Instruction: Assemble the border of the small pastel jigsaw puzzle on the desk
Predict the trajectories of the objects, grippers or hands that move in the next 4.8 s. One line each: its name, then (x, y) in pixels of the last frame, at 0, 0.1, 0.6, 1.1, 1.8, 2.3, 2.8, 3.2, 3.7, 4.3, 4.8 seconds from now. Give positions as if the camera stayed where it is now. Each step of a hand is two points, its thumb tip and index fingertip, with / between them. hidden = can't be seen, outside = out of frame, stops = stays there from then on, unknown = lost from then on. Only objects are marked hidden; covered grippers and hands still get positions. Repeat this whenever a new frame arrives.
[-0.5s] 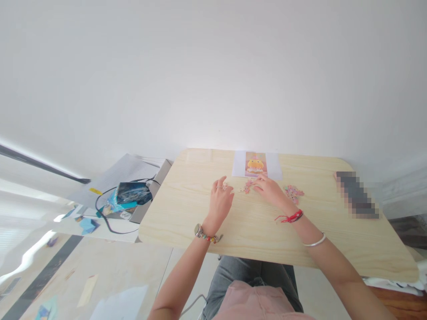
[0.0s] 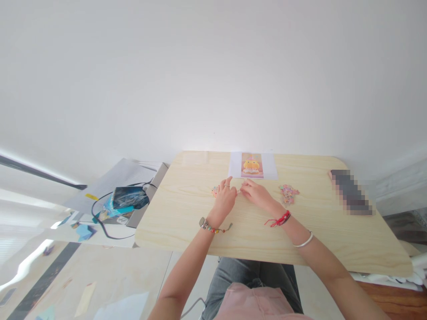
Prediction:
small pastel puzzle piece: hidden hidden (239, 195) (238, 198) (213, 193) hidden hidden hidden hidden hidden hidden
small pastel puzzle piece: hidden hidden hidden hidden hidden hidden (241, 188) (244, 192) (242, 193) (212, 195) hidden
left hand: (234, 194)/(235, 195) (234, 194)/(235, 196) (235, 197)/(235, 198) (234, 198)/(232, 200) (211, 194)/(212, 195) (223, 194)/(225, 192) (236, 190)/(241, 189) (239, 192)/(239, 195) (237, 193)/(238, 194) (210, 196)/(211, 196) (209, 198)/(211, 195)
right hand: (244, 192)/(241, 193) (244, 193)/(241, 195) (245, 196)/(243, 199) (243, 199)/(243, 201) (222, 192)/(223, 195) (248, 189)/(244, 188) (245, 191)/(244, 189) (249, 192)/(248, 195) (248, 192)/(245, 194) (218, 194)/(219, 195) (251, 189)/(247, 191)

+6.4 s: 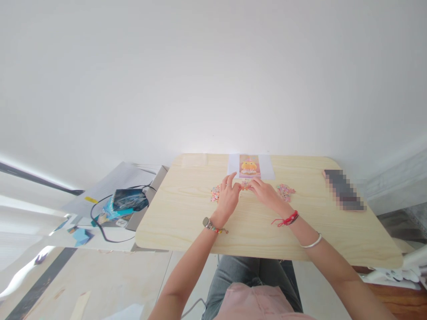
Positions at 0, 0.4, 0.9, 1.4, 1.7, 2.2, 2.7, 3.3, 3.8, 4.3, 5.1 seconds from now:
small pastel puzzle piece: (245, 187) (213, 197) hidden hidden hidden hidden hidden hidden hidden hidden hidden
small orange puzzle piece: hidden hidden (239, 196) (239, 196) (242, 197) (246, 196) (250, 194) (224, 194) hidden hidden hidden
left hand: (240, 188)/(240, 189) (210, 201)/(213, 201) (219, 201)/(220, 198) (234, 196)/(235, 197) (237, 198)/(238, 196) (242, 195)/(243, 196) (245, 193)/(246, 193) (219, 195)/(220, 196) (219, 195)/(221, 191) (238, 188)/(239, 190) (238, 188)/(240, 189)
right hand: (250, 188)/(248, 189) (222, 196)/(220, 197) (249, 194)/(245, 192) (243, 195)/(241, 198) (249, 194)/(248, 199) (251, 197)/(250, 200) (255, 194)/(254, 197) (226, 198)/(225, 191) (240, 188)/(237, 182) (247, 187)/(245, 189) (249, 188)/(247, 191)

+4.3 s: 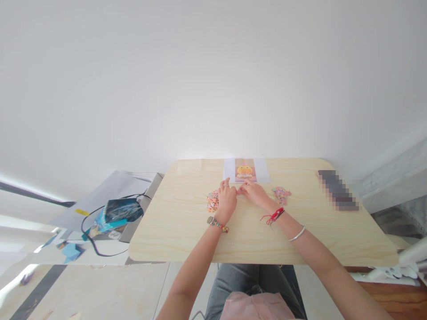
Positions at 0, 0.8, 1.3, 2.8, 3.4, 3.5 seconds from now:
small pink puzzle piece: (239, 191) (240, 192) (276, 192) hidden hidden hidden
left hand: (235, 192)/(236, 194) (235, 192)/(236, 193) (272, 192)/(271, 192) (241, 193)/(239, 191) (246, 197)/(244, 194) (250, 195)/(248, 193)
right hand: (244, 191)/(241, 193) (246, 192)/(244, 195) (281, 194)/(279, 195) (245, 191)/(245, 192) (250, 197)/(249, 197) (254, 196)/(253, 195)

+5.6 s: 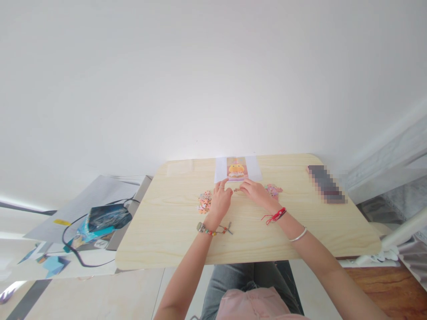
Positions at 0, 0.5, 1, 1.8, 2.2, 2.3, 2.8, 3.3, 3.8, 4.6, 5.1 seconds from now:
small yellow puzzle piece: (236, 190) (243, 195) (251, 187) (238, 192) (220, 200) (213, 200) hidden hidden hidden hidden hidden
small pink puzzle piece: hidden hidden (240, 201) (240, 201) (240, 201) (240, 201) (239, 201) (239, 201) (238, 200) (268, 190) hidden
left hand: (231, 193)/(232, 195) (240, 196)/(239, 198) (238, 200)/(235, 202) (234, 194)/(235, 195) (214, 202)/(216, 202) (208, 203)/(210, 203) (203, 205)/(204, 202) (234, 204)/(239, 199) (236, 201)/(237, 200) (265, 193)/(266, 190) (253, 205)/(254, 193)
right hand: (243, 189)/(242, 193) (246, 195)/(247, 199) (253, 187)/(252, 190) (244, 191)/(242, 192) (225, 199)/(224, 201) (219, 200)/(219, 202) (228, 197)/(225, 198) (245, 203)/(244, 202) (243, 203)/(240, 200) (272, 194)/(269, 192) (279, 195)/(278, 184)

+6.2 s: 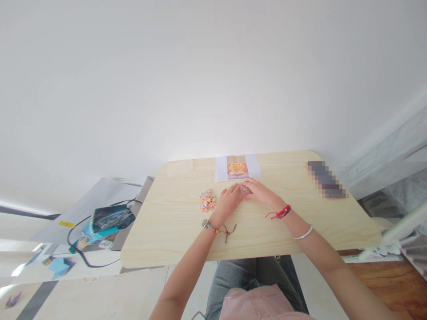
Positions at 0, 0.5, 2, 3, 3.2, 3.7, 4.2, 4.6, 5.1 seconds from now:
left hand: (243, 197)/(244, 186) (238, 200)/(240, 197) (237, 198)/(235, 194) (239, 198)/(242, 188) (237, 199)/(239, 189) (239, 202)/(240, 191) (241, 205)/(237, 190) (243, 211)/(242, 196) (242, 210)/(241, 196)
right hand: (245, 197)/(239, 187) (251, 196)/(246, 191) (254, 193)/(251, 189) (250, 190)/(243, 187) (251, 191)/(246, 189) (249, 195)/(244, 191) (255, 195)/(250, 189) (252, 200)/(248, 195) (252, 199)/(249, 192)

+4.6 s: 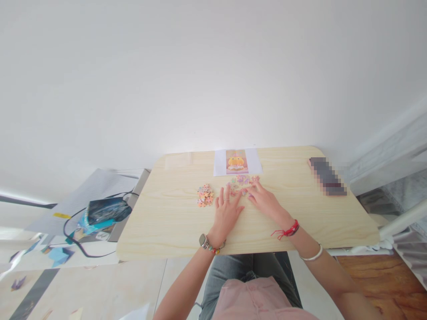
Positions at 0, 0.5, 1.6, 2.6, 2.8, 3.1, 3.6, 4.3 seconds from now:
small purple puzzle piece: hidden hidden hidden (244, 173) (244, 172) (242, 172) (243, 175) (236, 205)
left hand: (242, 208)/(241, 192) (240, 206)/(240, 192) (240, 198)/(233, 185) (231, 189)/(232, 187) (231, 188)/(233, 187) (237, 181)/(241, 181) (236, 180)/(238, 182) (234, 208)/(233, 210)
right hand: (251, 196)/(247, 191) (251, 195)/(248, 188) (245, 189)/(245, 182) (245, 182)/(243, 183) (246, 182)/(245, 183) (246, 183)/(246, 184) (249, 182)/(249, 182) (250, 206)/(247, 206)

